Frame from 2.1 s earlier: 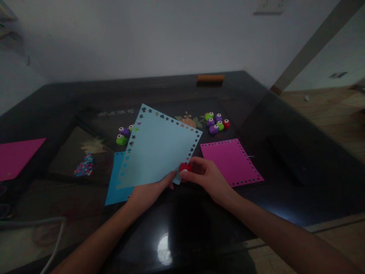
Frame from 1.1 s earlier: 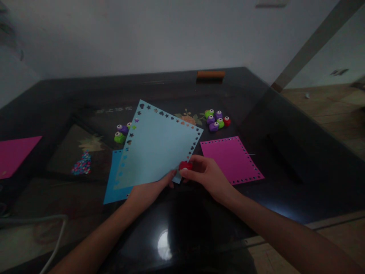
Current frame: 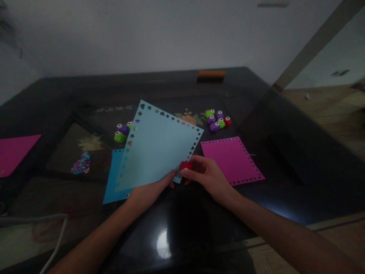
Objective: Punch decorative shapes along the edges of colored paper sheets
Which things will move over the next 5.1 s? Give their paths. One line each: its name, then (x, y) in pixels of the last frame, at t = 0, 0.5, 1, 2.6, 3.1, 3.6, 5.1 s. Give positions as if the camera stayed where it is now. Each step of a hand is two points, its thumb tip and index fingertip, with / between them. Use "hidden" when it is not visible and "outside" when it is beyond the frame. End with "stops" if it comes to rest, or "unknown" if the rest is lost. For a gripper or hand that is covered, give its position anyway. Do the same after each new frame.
light blue paper sheet with punched edges: (158, 147) (158, 148) (158, 147) (157, 145) (153, 148) hidden (140, 140)
small red craft punch: (185, 167) (186, 169) (186, 168) (187, 167) (184, 168) (183, 168) (185, 158)
right hand: (179, 173)/(180, 167) (180, 173)/(180, 167) (179, 174)/(180, 167) (181, 172)/(181, 166) (179, 175)/(178, 165) (178, 177)/(177, 165) (188, 153)/(180, 156)

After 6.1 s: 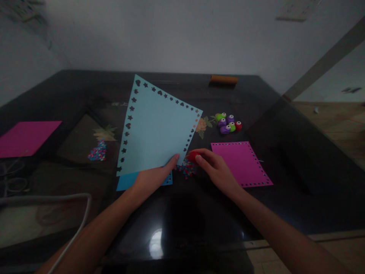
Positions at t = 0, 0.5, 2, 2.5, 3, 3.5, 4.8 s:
light blue paper sheet with punched edges: (156, 131) (156, 130) (162, 120) (163, 121) (168, 123) (179, 129) (205, 154)
small red craft punch: (193, 157) (201, 156) (225, 131) (218, 109) (214, 118) (217, 118) (220, 116)
right hand: (194, 156)/(189, 155) (195, 166)/(195, 151) (218, 138)/(220, 126) (214, 114)/(214, 108) (210, 119)/(212, 114) (222, 118)/(221, 114) (227, 158)/(224, 155)

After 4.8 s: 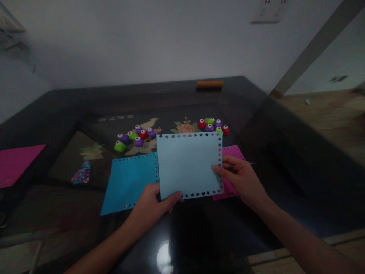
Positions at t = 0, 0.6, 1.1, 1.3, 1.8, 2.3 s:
light blue paper sheet with punched edges: (190, 165) (191, 165) (190, 165) (189, 167) (195, 163) (198, 163)
left hand: (181, 192)/(175, 206) (180, 192)/(173, 207) (183, 195)/(177, 208) (183, 195)/(177, 209) (180, 188)/(172, 205) (179, 182)/(177, 193)
right hand: (212, 167)/(209, 164) (213, 168)/(211, 161) (213, 168)/(211, 160) (213, 168)/(211, 160) (216, 163)/(216, 156) (219, 159)/(219, 154)

